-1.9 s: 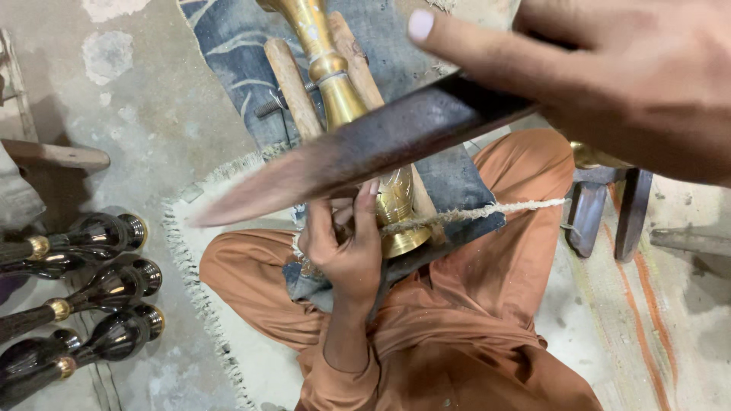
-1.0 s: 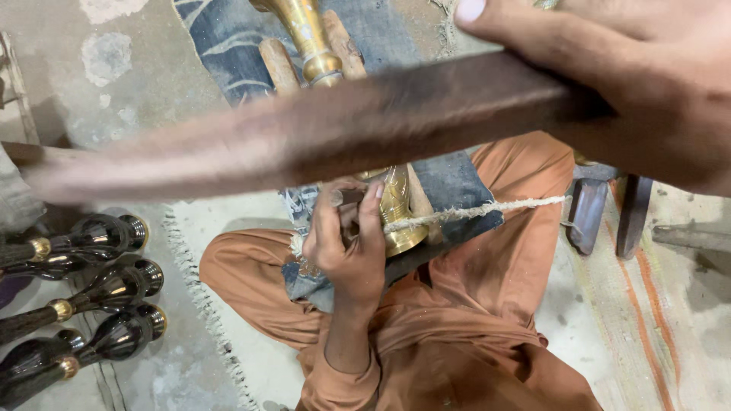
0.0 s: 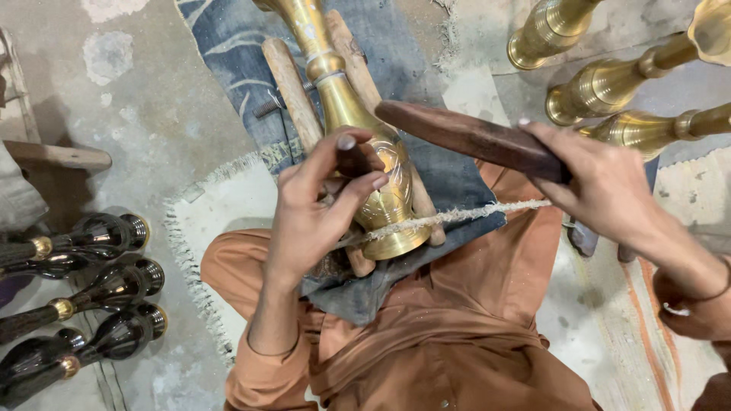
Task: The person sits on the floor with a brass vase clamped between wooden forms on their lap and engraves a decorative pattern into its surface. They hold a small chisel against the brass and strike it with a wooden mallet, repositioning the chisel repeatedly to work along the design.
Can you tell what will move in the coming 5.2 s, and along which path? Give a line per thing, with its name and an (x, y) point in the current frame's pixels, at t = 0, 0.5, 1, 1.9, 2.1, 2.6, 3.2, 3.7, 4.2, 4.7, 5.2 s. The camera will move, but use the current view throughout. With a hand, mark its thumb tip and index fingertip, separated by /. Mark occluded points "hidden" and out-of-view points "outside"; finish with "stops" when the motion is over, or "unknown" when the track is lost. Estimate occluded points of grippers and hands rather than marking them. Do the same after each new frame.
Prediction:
dark wooden mallet stick: (477, 137) (596, 66) (590, 55) (510, 108) (516, 122) (512, 129) (496, 151) (504, 135) (526, 144) (558, 157) (541, 143)
small metal chisel: (359, 160) (396, 156) (380, 158) (386, 163) (394, 167) (400, 173) (393, 184) (376, 178) (344, 270) (402, 254) (399, 254)
left hand: (376, 179)/(366, 139) (401, 178)/(411, 130) (394, 176)/(383, 141) (396, 182)/(391, 140) (400, 187)/(398, 153) (396, 191)/(402, 165) (392, 199)/(398, 172) (379, 191)/(374, 167) (359, 257)/(361, 259) (400, 240)/(393, 239) (391, 256)/(390, 248)
right hand: (542, 177)/(529, 121) (567, 137)/(597, 78) (570, 132)/(591, 46) (563, 140)/(583, 68) (564, 147)/(588, 80) (577, 150)/(583, 83) (581, 156)/(611, 80) (578, 160)/(577, 96) (514, 214)/(526, 185) (528, 212)/(541, 192) (527, 201)/(539, 179)

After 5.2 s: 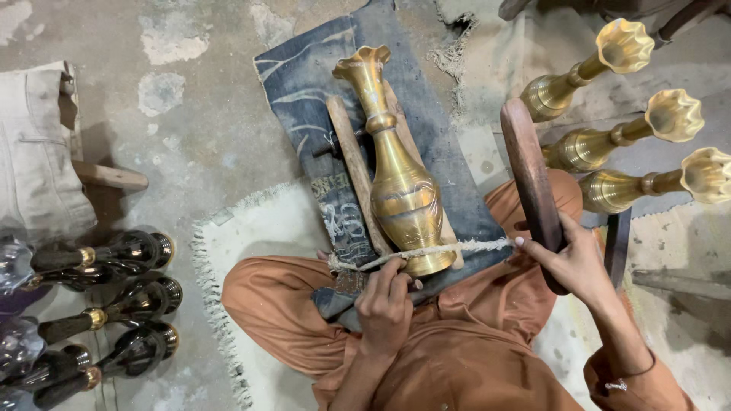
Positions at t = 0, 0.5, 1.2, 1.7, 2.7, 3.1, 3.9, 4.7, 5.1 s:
dark wooden mallet stick: (533, 192) (530, 192) (519, 133) (466, 109) (428, 54) (429, 123) (453, 142) (453, 78) (467, 160)
small metal chisel: (409, 283) (342, 256) (369, 195) (379, 196) (383, 196) (387, 196) (391, 198) (394, 202) (395, 207)
left hand: (401, 285)/(402, 277) (360, 252)/(352, 247) (392, 198)/(370, 182) (398, 201)/(388, 200) (401, 200)/(392, 199) (405, 202)/(392, 203) (407, 204)/(393, 203) (408, 210)/(396, 194) (407, 212)/(397, 192)
right hand: (522, 241)/(532, 222) (534, 241)/(529, 209) (586, 204)/(570, 146) (582, 117)/(517, 73) (558, 84)/(493, 20) (549, 111)/(482, 57) (551, 135)/(493, 70) (574, 136)/(539, 56) (570, 156)/(520, 92)

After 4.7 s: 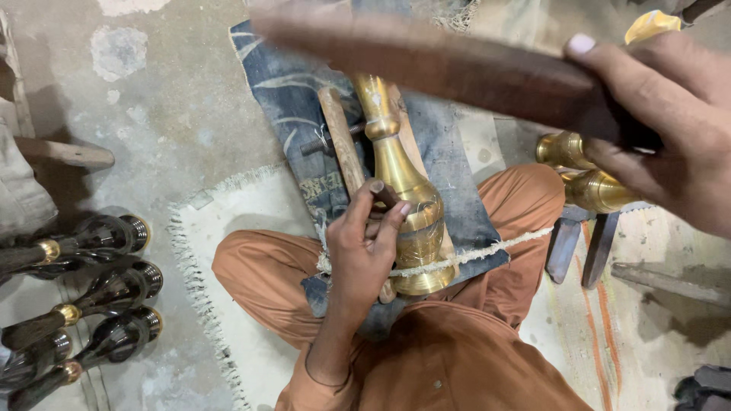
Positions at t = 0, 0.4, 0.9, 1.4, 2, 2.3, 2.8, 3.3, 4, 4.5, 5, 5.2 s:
dark wooden mallet stick: (463, 71) (470, 164) (465, 170) (422, 80) (394, 120) (390, 123) (447, 192) (441, 205) (528, 187) (563, 189) (562, 202) (549, 219)
small metal chisel: (387, 198) (389, 204) (389, 208) (386, 221) (386, 226) (386, 228) (382, 237) (380, 246) (310, 148) (330, 135) (325, 130) (394, 183)
left hand: (402, 207)/(390, 189) (401, 210)/(392, 188) (405, 213)/(392, 196) (407, 219)/(392, 214) (406, 221)/(390, 213) (407, 220)/(393, 214) (403, 223)/(389, 214) (401, 232)/(386, 220) (328, 151)/(334, 158) (371, 142)/(353, 136) (348, 140)/(332, 130) (398, 198)/(403, 173)
right hand: (587, 147)/(565, 61) (579, 167)/(537, 99) (591, 158)/(553, 92) (576, 174)/(546, 109) (572, 177)/(537, 119) (566, 187)/(537, 115) (584, 182)/(510, 145) (582, 194)/(503, 167) (566, 244)/(590, 200) (549, 255)/(582, 223) (531, 269)/(559, 239) (515, 280)/(537, 251)

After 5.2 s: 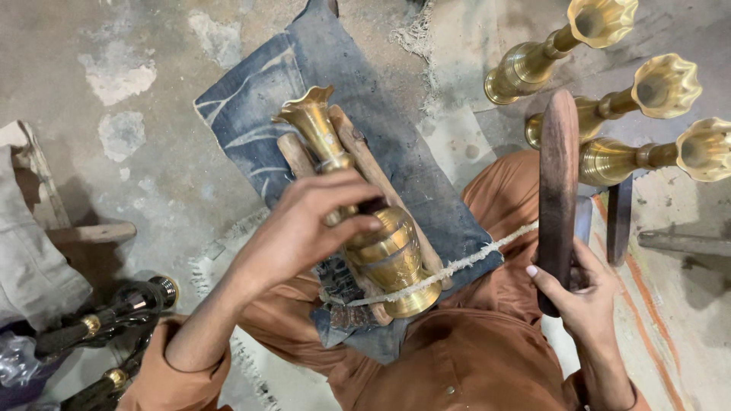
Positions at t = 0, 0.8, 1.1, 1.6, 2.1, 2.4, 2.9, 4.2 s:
dark wooden mallet stick: (557, 200) (598, 224) (558, 264) (510, 293) (619, 293) (530, 288) (529, 274) (523, 250)
small metal chisel: (371, 207) (451, 249) (453, 264) (452, 273) (451, 268) (453, 269) (447, 262) (433, 240)
left hand: (378, 221)/(379, 195) (426, 275)/(469, 248) (426, 281)/(477, 267) (417, 285)/(468, 282) (418, 284)/(475, 274) (417, 282)/(471, 272) (420, 279)/(468, 262) (414, 263)/(452, 238)
right hand: (535, 270)/(553, 235) (547, 281)/(580, 255) (531, 281)/(553, 268) (504, 286)/(518, 284) (509, 283)/(530, 280) (508, 281)/(532, 273) (501, 283)/(523, 269) (503, 273)/(521, 264)

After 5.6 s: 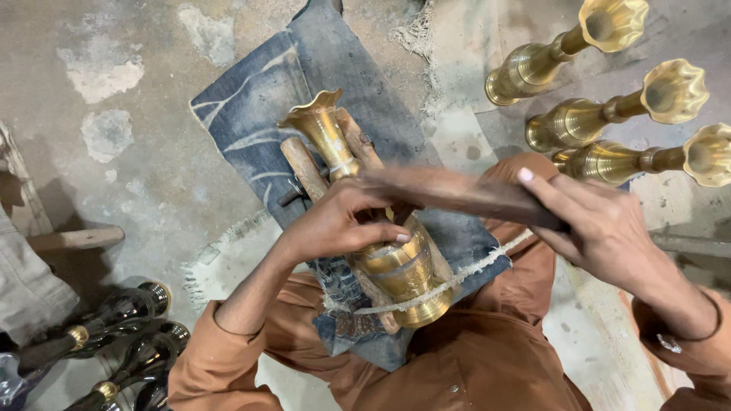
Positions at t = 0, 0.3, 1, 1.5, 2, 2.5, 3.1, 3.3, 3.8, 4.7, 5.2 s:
dark wooden mallet stick: (466, 195) (486, 151) (504, 92) (451, 176) (446, 147) (451, 80) (425, 129) (453, 102) (394, 152) (481, 109) (469, 45)
small metal chisel: (402, 213) (402, 207) (392, 209) (386, 212) (384, 214) (379, 214) (365, 213) (295, 229) (320, 206) (360, 203) (365, 202)
engraved brass vase: (377, 228) (377, 228) (377, 228) (377, 228) (377, 228) (377, 228) (377, 228) (377, 228) (378, 214) stops
left hand: (404, 238)/(419, 200) (405, 233)/(416, 194) (400, 233)/(404, 199) (397, 232)/(397, 197) (394, 236)/(391, 206) (391, 236)/(387, 214) (380, 229)/(372, 201) (320, 231)/(299, 213) (333, 202)/(313, 194) (381, 213)/(369, 196) (383, 213)/(372, 193)
right hand: (528, 218)/(552, 158) (521, 213)/(520, 142) (534, 198)/(534, 119) (520, 194)/(506, 116) (521, 193)/(487, 120) (518, 180)/(490, 108) (518, 169)/(482, 103) (504, 188)/(491, 133) (413, 234)/(404, 186) (518, 186)/(512, 136) (535, 121)/(516, 21)

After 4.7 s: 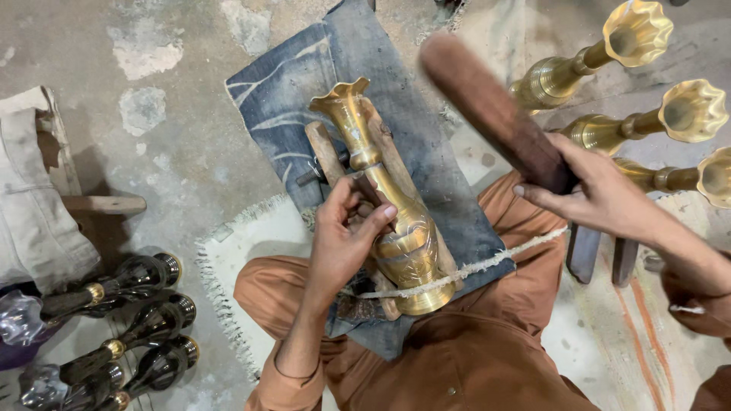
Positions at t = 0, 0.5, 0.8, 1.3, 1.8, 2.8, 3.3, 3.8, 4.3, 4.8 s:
dark wooden mallet stick: (500, 116) (493, 50) (425, 82) (464, 116) (452, 148) (518, 181) (578, 230) (544, 230) (571, 236) (490, 242)
small metal chisel: (372, 195) (378, 194) (382, 195) (385, 190) (399, 194) (429, 212) (441, 244) (447, 212) (446, 228) (424, 235)
left hand: (392, 206)/(382, 189) (394, 207)/(385, 187) (399, 211)/(389, 188) (401, 207)/(390, 185) (407, 214)/(395, 200) (429, 237)/(441, 207) (422, 257)/(453, 239) (434, 242)/(469, 194) (431, 248)/(468, 221) (423, 255)/(466, 234)
right hand: (530, 195)/(528, 145) (552, 130)/(541, 30) (508, 149)/(485, 81) (565, 136)/(527, 66) (523, 165)/(501, 110) (542, 217)/(554, 177) (542, 249)/(572, 226) (543, 255)/(578, 225) (559, 255)/(609, 234) (530, 255)/(570, 227)

